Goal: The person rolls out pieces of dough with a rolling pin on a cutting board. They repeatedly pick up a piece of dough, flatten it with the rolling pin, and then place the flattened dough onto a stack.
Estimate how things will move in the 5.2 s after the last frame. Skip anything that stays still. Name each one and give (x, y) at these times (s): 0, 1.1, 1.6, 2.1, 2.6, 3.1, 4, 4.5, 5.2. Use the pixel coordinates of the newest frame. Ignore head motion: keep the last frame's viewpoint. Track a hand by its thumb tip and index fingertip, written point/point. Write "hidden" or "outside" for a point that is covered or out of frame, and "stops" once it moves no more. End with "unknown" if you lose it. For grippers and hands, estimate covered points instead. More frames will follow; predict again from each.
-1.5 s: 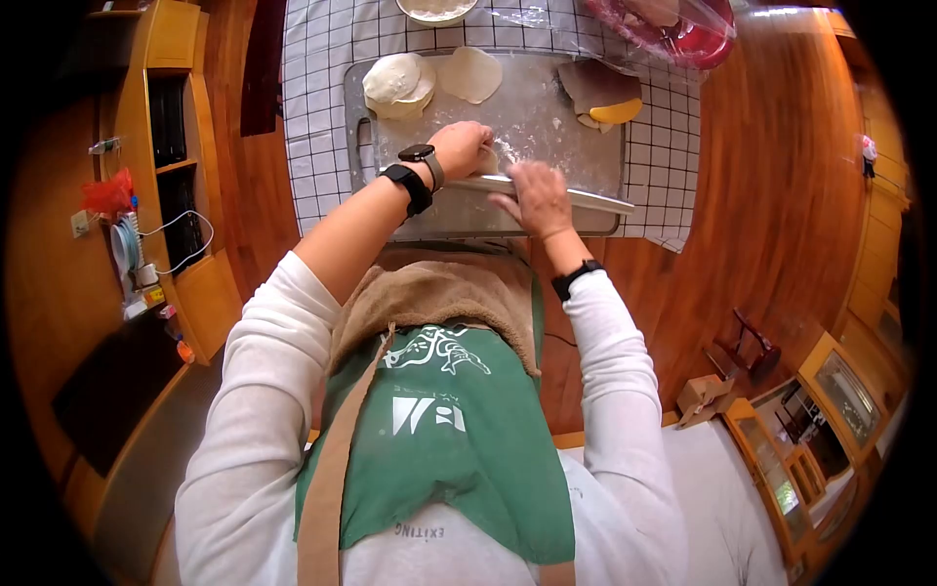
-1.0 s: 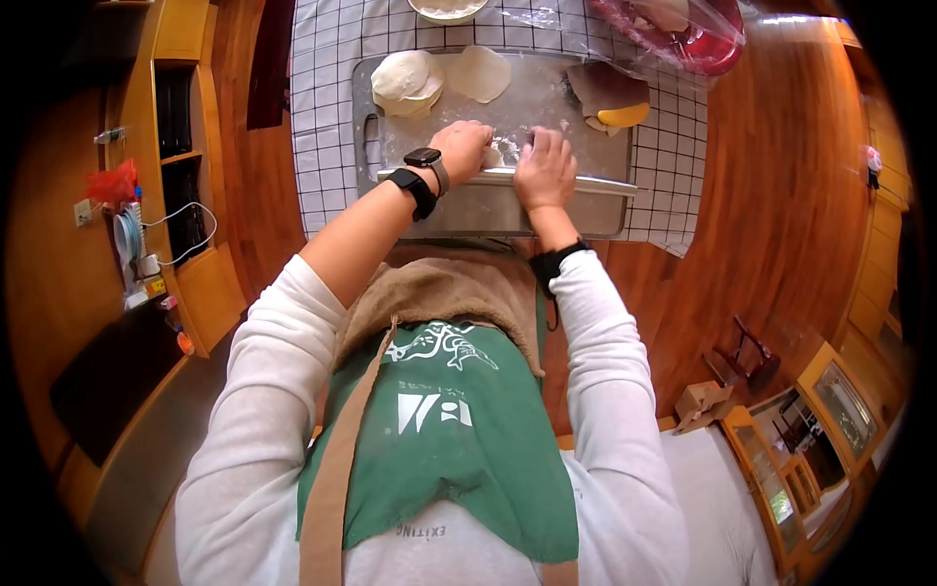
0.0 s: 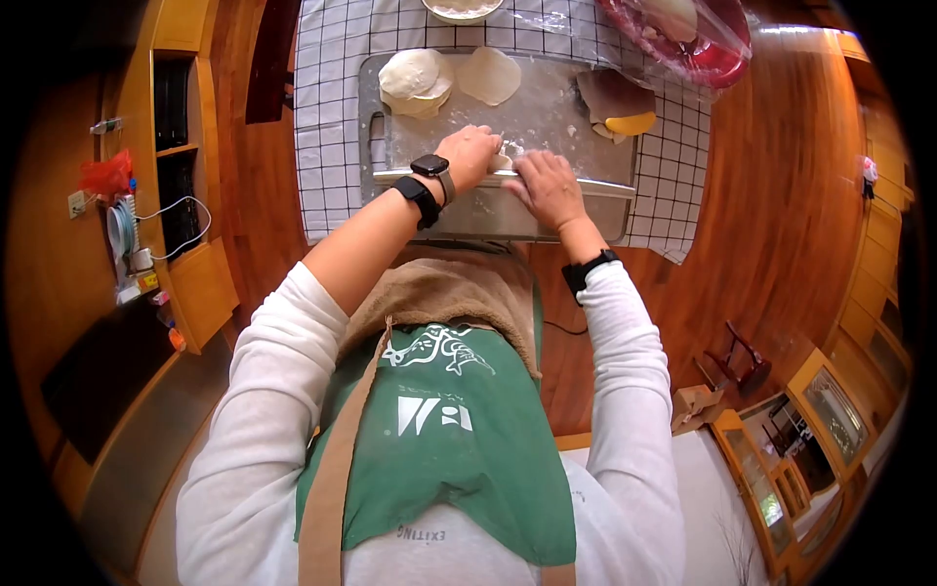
metal rolling pin: (504, 180) (506, 185) (500, 181) (496, 197) (495, 200) (496, 216) (492, 184) (487, 204) (497, 187)
right hand: (508, 181)/(518, 163) (519, 197)/(526, 175) (523, 157)/(544, 125) (514, 210)/(515, 185) (520, 181)/(538, 153) (514, 220)/(521, 197) (518, 157)/(549, 126) (482, 201)/(522, 158) (507, 152)/(526, 126)

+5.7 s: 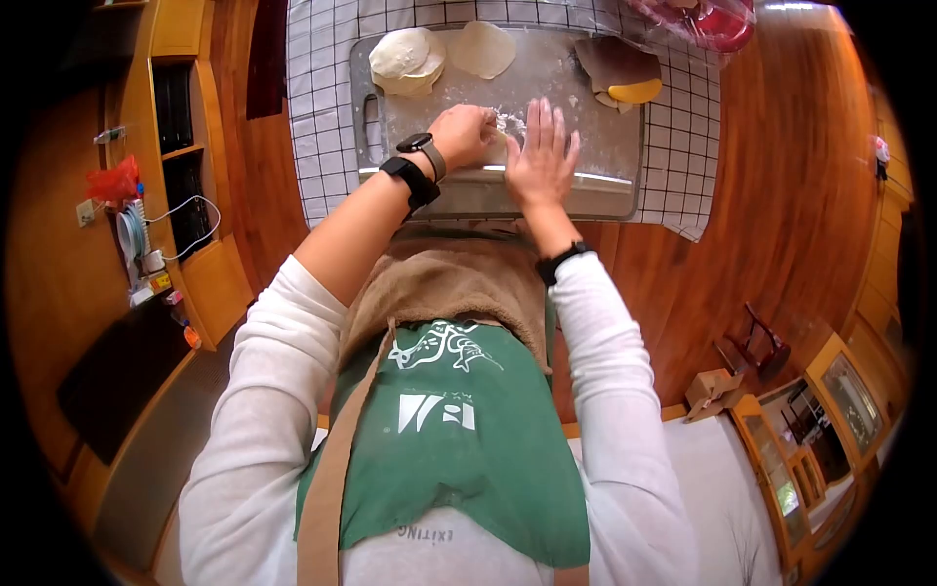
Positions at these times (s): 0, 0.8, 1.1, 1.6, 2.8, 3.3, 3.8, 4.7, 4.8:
metal rolling pin: (495, 174) (496, 166) (494, 184) (489, 161) (485, 182) (495, 155) (488, 161) (492, 180) (488, 165)
left hand: (488, 131)/(491, 123) (489, 141)/(480, 135) (488, 139)/(481, 135) (500, 139)/(491, 135) (498, 129)/(496, 120) (486, 130)/(485, 123) (486, 128)/(484, 124) (484, 137)/(471, 131) (486, 135)/(471, 131)
right hand: (505, 137)/(537, 99) (503, 165)/(513, 143) (509, 151)/(529, 115) (505, 115)/(535, 79) (500, 188)/(514, 155) (512, 145)/(519, 120) (508, 124)/(536, 85) (520, 191)/(520, 164) (505, 173)/(509, 146)

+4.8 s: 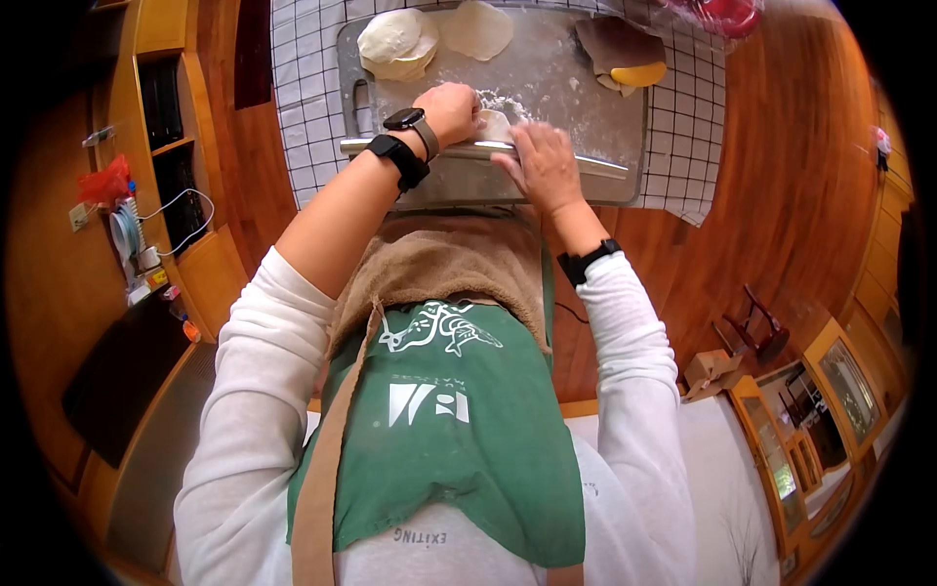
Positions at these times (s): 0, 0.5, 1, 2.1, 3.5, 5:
metal rolling pin: (485, 149) (480, 142) (483, 169) (473, 146) (475, 157) (484, 143)
left hand: (483, 119)/(467, 114) (477, 119)/(466, 114) (493, 117)/(488, 107) (485, 111)/(480, 102) (488, 112)/(483, 105) (465, 98)/(457, 92)
right hand: (502, 158)/(507, 130) (510, 97)/(547, 65) (517, 183)/(514, 155) (497, 109)/(533, 69) (499, 160)/(512, 116) (500, 123)/(527, 79)

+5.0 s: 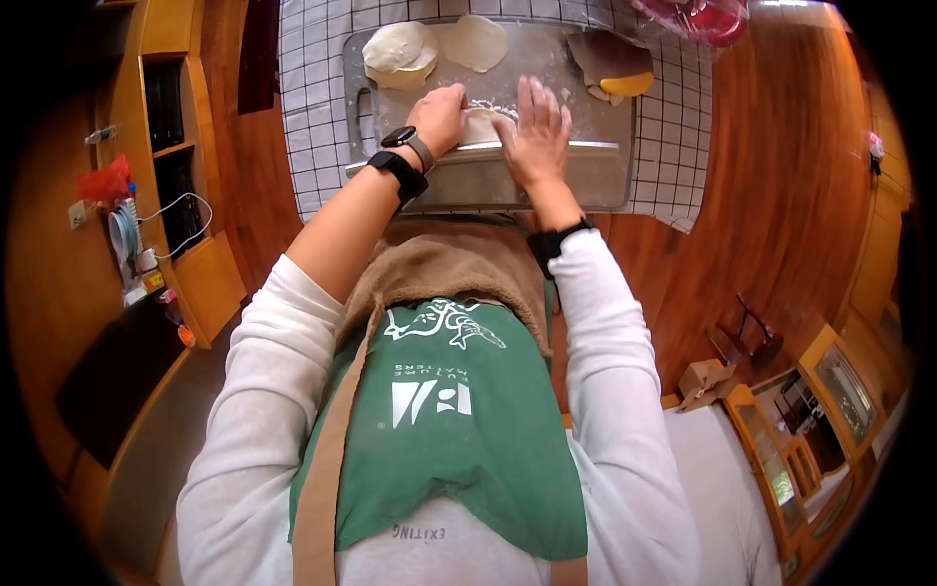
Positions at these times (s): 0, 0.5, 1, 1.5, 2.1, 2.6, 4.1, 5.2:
metal rolling pin: (482, 152) (486, 139) (480, 146) (489, 157) (550, 149) (514, 160) (511, 130) (583, 143)
round dough wrapper: (480, 135) (490, 136) (490, 136) (490, 136) (493, 150) (494, 154) (497, 157) (479, 137)
left hand: (465, 110)/(458, 104) (453, 133)/(446, 104) (443, 135)/(433, 95) (431, 131)/(429, 99) (495, 184)/(475, 155) (513, 210)/(501, 176) (495, 168)/(462, 154) (464, 135)/(453, 124)
right hand: (497, 134)/(523, 93) (514, 155)/(517, 129) (498, 149)/(522, 102) (528, 165)/(523, 144) (588, 174)/(588, 146) (520, 163)/(518, 131) (530, 144)/(527, 118) (616, 180)/(622, 156)

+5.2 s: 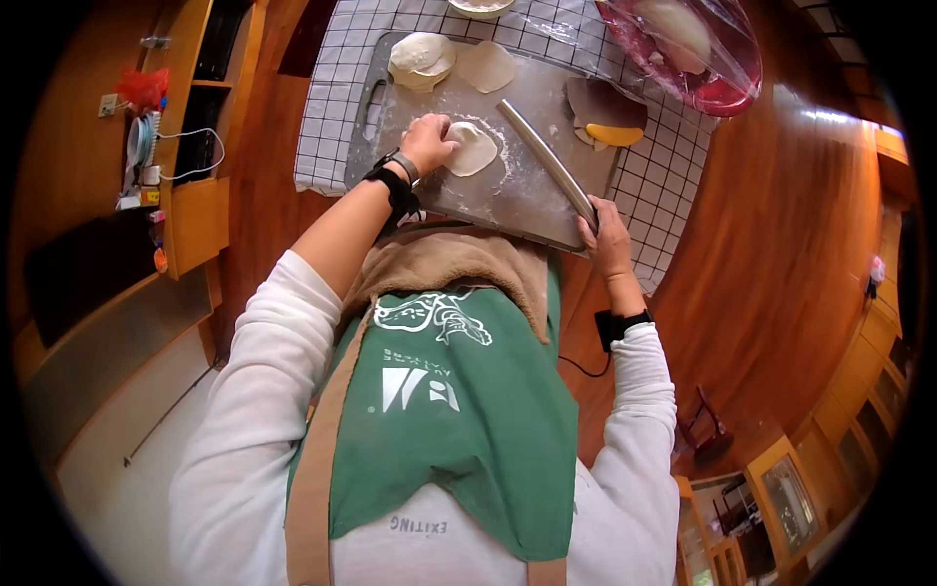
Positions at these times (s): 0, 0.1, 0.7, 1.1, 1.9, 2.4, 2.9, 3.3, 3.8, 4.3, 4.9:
metal rolling pin: (558, 173) (545, 169) (462, 168) (454, 174) (446, 187) (456, 167) (450, 186) (445, 190) (469, 194) (482, 196) (477, 157)
round dough wrapper: (468, 149) (465, 145) (466, 147) (461, 152) (455, 153) (457, 162) (452, 164) (452, 165) (478, 129) (489, 141) (492, 143)
left hand: (452, 140)/(446, 129) (450, 135)/(446, 124) (468, 140)/(468, 134) (461, 145)/(464, 140) (460, 135)/(457, 125) (457, 145)/(455, 133) (456, 144)/(457, 136) (459, 144)/(458, 132) (471, 136)/(473, 131) (474, 128)/(475, 117) (493, 129)/(497, 127)
right hand: (581, 215)/(592, 193) (572, 213)/(583, 191) (471, 178)/(469, 153) (487, 141)/(518, 121) (457, 190)/(477, 163) (475, 130)/(496, 107) (466, 165)/(493, 133) (447, 198)/(473, 151) (493, 207)/(498, 185) (492, 206)/(499, 185) (500, 169)/(503, 146)

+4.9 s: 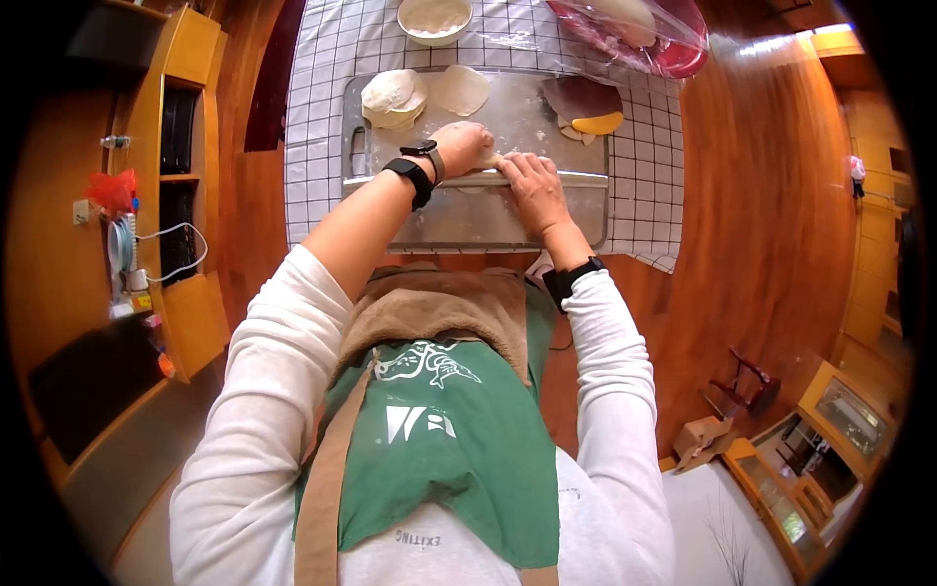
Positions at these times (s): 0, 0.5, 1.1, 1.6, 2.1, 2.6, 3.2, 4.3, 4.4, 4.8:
metal rolling pin: (476, 180) (473, 170) (470, 179) (465, 209) (465, 182) (467, 177) (464, 183) (478, 209) (477, 208) (477, 201)
round dough wrapper: (485, 164) (487, 156) (480, 162) (477, 175) (485, 162) (477, 159) (474, 166) (453, 175) (454, 174) (464, 170)
left hand: (483, 149)/(486, 147) (483, 147)/(487, 140) (481, 147)/(486, 132) (469, 157)/(464, 146) (476, 155)/(486, 144) (480, 151)/(482, 137) (481, 150)/(475, 139) (450, 147)/(448, 138) (452, 150)/(449, 135) (454, 156)/(463, 142)
right hand: (502, 187)/(500, 162) (493, 171)/(493, 150) (494, 145)/(528, 111) (479, 207)/(509, 164) (488, 177)/(495, 156) (496, 111)/(512, 84) (492, 121)/(521, 95) (497, 220)/(496, 194) (494, 217)/(494, 192) (494, 212)/(495, 184)

